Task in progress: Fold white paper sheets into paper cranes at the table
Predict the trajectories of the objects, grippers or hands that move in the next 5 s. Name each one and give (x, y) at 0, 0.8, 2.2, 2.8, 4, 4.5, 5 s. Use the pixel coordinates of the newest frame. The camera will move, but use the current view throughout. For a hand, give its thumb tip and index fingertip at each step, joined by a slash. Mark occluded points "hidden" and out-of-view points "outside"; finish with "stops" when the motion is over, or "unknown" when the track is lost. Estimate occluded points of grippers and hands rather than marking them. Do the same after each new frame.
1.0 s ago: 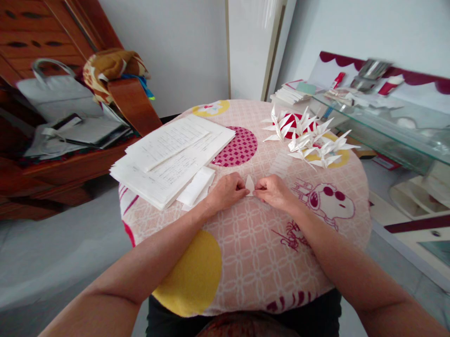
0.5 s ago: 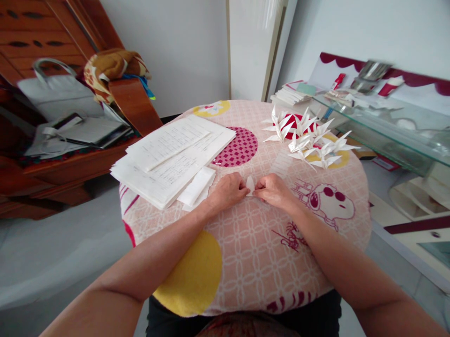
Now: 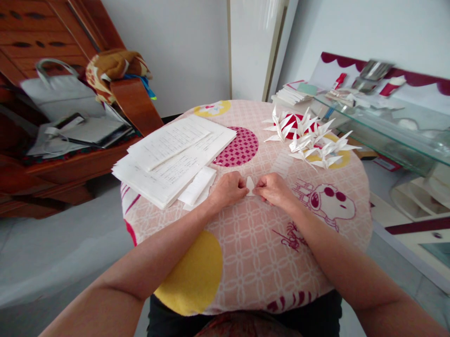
white folded paper crane: (250, 185) (252, 188) (251, 183) (252, 162) (251, 164) (255, 161) (251, 163)
left hand: (243, 189)/(242, 195) (245, 190)/(252, 186) (246, 191)/(248, 184) (252, 169)/(250, 170) (250, 170)/(247, 167) (248, 169)/(251, 164) (251, 170)/(248, 171)
right hand: (254, 191)/(257, 195) (254, 190)/(257, 194) (252, 194)/(255, 190) (249, 173)/(255, 176) (251, 168)/(252, 175) (256, 165)/(257, 173) (251, 168)/(252, 175)

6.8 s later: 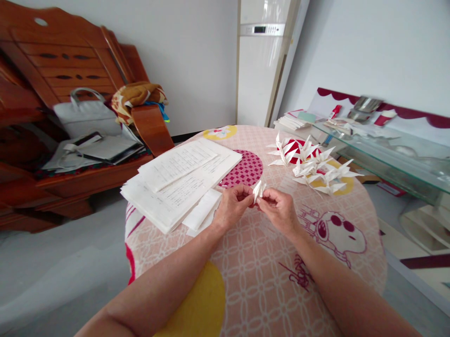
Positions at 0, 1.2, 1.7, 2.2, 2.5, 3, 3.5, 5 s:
right hand: (257, 200)/(258, 203) (261, 197)/(260, 194) (259, 197)/(256, 193) (257, 197)/(254, 194) (256, 198)/(253, 194) (258, 199)/(256, 195) (256, 198)/(254, 202) (259, 196)/(261, 203)

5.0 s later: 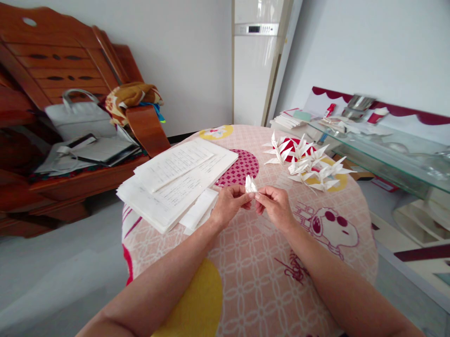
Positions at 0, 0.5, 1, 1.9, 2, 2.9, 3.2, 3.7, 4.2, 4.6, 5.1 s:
white folded paper crane: (250, 185) (250, 186) (250, 189) (249, 187) (249, 188) (252, 197) (252, 197) (253, 193) stops
left hand: (258, 193)/(252, 199) (257, 195)/(249, 202) (258, 201)/(247, 205) (255, 196)/(251, 197) (254, 196)/(250, 198) (257, 203)/(249, 206) (257, 204)/(249, 206) (255, 199)/(251, 198) (255, 198)/(258, 197) (254, 196)/(252, 195) (254, 198)/(248, 190)
right hand: (255, 195)/(256, 201) (253, 196)/(258, 207) (254, 199)/(258, 210) (252, 200)/(256, 211) (253, 198)/(255, 208) (255, 198)/(256, 204) (255, 197)/(254, 203) (263, 188)/(258, 197) (264, 186)/(260, 198) (264, 185)/(262, 197) (264, 184)/(263, 194)

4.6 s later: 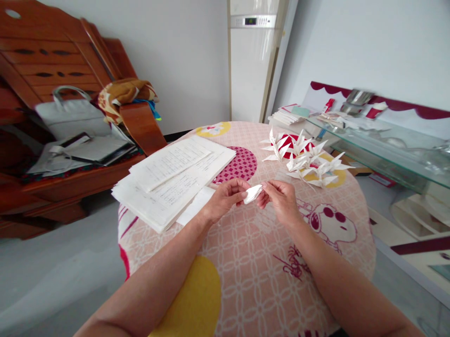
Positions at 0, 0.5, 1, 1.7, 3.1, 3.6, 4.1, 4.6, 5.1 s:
left hand: (252, 194)/(250, 193) (251, 196)/(246, 188) (251, 195)/(245, 188) (252, 197)/(247, 193) (251, 192)/(247, 193) (251, 195)/(248, 195) (255, 196)/(250, 202) (255, 196)/(254, 199) (255, 199)/(248, 202)
right hand: (262, 183)/(260, 195) (262, 181)/(261, 192) (260, 183)/(256, 192) (261, 187)/(257, 195) (258, 192)/(258, 185) (257, 195)/(255, 195) stops

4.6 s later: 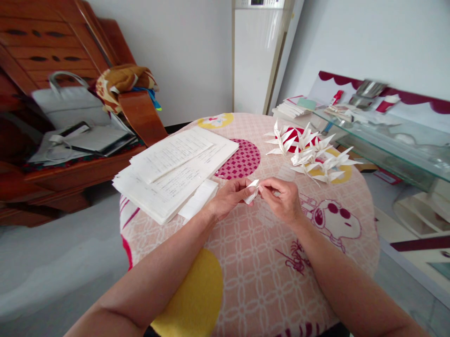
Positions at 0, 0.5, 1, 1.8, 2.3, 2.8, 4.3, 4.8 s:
left hand: (259, 190)/(257, 193) (259, 192)/(251, 196) (260, 193)/(252, 197) (259, 195)/(250, 200) (258, 195)/(250, 198) (258, 190)/(252, 194) (258, 185)/(253, 183) (257, 184)/(250, 180)

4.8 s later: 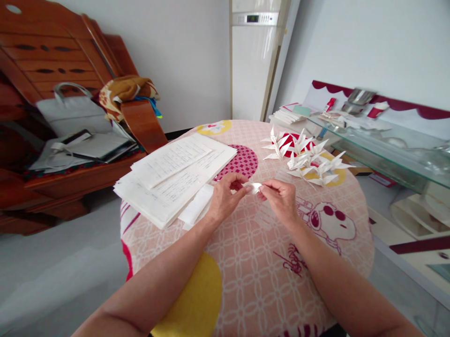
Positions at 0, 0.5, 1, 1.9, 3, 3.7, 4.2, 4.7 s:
left hand: (254, 188)/(247, 184) (256, 187)/(252, 184) (253, 183)/(252, 184) (253, 184)/(252, 188) (251, 179)/(253, 181) (251, 179)/(253, 182) (252, 179)/(253, 184) (253, 183)/(251, 188)
right hand: (260, 187)/(258, 191) (259, 188)/(256, 192) (261, 186)/(259, 190) (256, 188)/(253, 183) (256, 182)/(252, 182) (259, 180)/(257, 183) (262, 179)/(260, 183) (260, 182)/(258, 188)

